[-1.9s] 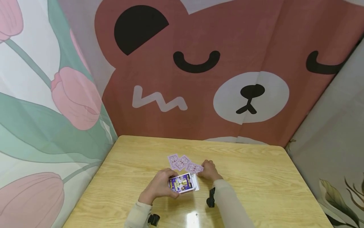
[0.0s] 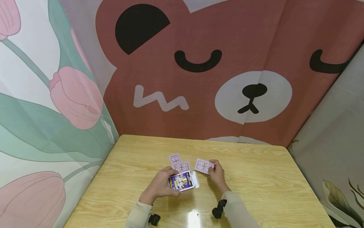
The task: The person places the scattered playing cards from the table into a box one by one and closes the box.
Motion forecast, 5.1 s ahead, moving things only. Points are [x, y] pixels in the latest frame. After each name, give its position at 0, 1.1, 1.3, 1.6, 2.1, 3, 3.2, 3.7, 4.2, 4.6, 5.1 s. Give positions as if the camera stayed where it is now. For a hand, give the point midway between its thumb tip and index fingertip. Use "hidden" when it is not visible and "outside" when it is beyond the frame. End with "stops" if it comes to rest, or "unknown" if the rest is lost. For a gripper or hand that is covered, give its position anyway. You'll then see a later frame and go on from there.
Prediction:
pink-backed playing card: [204, 167] [208, 168] [208, 167] [208, 168] [206, 171] [202, 179] [202, 179] [197, 181] stops
right hand: [212, 165] [216, 168] [216, 167] [216, 167] [214, 170] [210, 175] [209, 175] [203, 175] [207, 176] [202, 177] [203, 182]

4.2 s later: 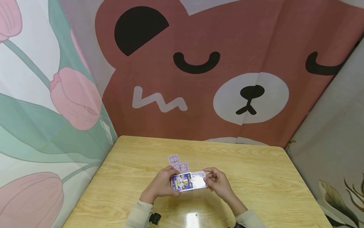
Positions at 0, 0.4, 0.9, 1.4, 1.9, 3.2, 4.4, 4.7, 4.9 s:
right hand: [206, 176] [201, 177] [201, 182] [198, 183] [199, 186] [188, 167] [190, 171] stops

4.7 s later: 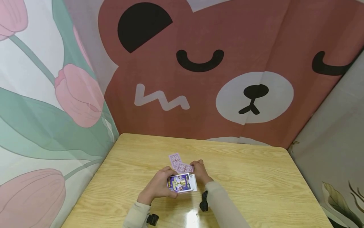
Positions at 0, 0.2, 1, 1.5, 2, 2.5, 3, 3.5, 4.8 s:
purple playing card box: [179, 183] [179, 183] [172, 184] [169, 182] [168, 180] [167, 179] [167, 179] [168, 179] [173, 181]
pink-backed playing card: [185, 168] [185, 169] [189, 168] [188, 164] [189, 162] [191, 163] [191, 168] [191, 173] [188, 179]
left hand: [179, 187] [179, 187] [171, 187] [169, 186] [168, 184] [167, 183] [167, 182] [168, 183] [173, 184]
right hand: [191, 170] [191, 169] [195, 168] [196, 164] [197, 161] [200, 161] [200, 166] [199, 170] [194, 173]

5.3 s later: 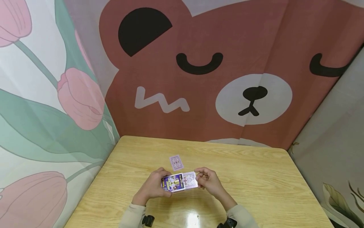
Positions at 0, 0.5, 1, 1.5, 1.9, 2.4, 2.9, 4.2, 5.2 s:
purple playing card box: [173, 183] [174, 183] [173, 183] [173, 183] [174, 184] [173, 183] [169, 184] [154, 184] [152, 185]
left hand: [173, 186] [174, 186] [173, 186] [173, 186] [173, 186] [173, 187] [169, 187] [153, 187] [152, 188]
right hand: [198, 176] [192, 177] [191, 181] [189, 182] [187, 184] [188, 184] [190, 171] [179, 169] [183, 170]

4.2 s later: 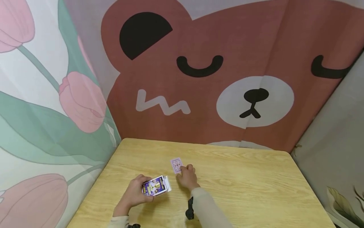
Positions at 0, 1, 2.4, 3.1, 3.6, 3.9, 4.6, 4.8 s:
purple playing card box: [155, 187] [153, 187] [156, 188] [162, 186] [168, 186] [170, 185] [174, 181] [175, 182]
pink-backed playing card: [177, 166] [179, 166] [181, 165] [184, 165] [188, 165] [192, 167] [196, 174] [196, 176]
left hand: [154, 190] [153, 191] [155, 192] [162, 190] [168, 189] [171, 188] [174, 185] [175, 185]
right hand: [180, 172] [184, 173] [187, 166] [193, 164] [198, 165] [202, 167] [206, 173] [206, 175]

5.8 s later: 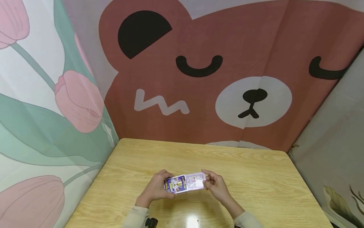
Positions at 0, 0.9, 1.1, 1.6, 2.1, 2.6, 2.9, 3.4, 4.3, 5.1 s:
purple playing card box: [176, 184] [178, 185] [179, 186] [179, 187] [181, 189] [182, 189] stops
left hand: [176, 187] [179, 188] [179, 189] [180, 190] [181, 191] [183, 191] [183, 191] [183, 192] [185, 191] [185, 190]
right hand: [204, 178] [203, 181] [200, 182] [199, 185] [195, 188] [197, 190] [197, 187] [197, 189] [200, 185] [199, 185]

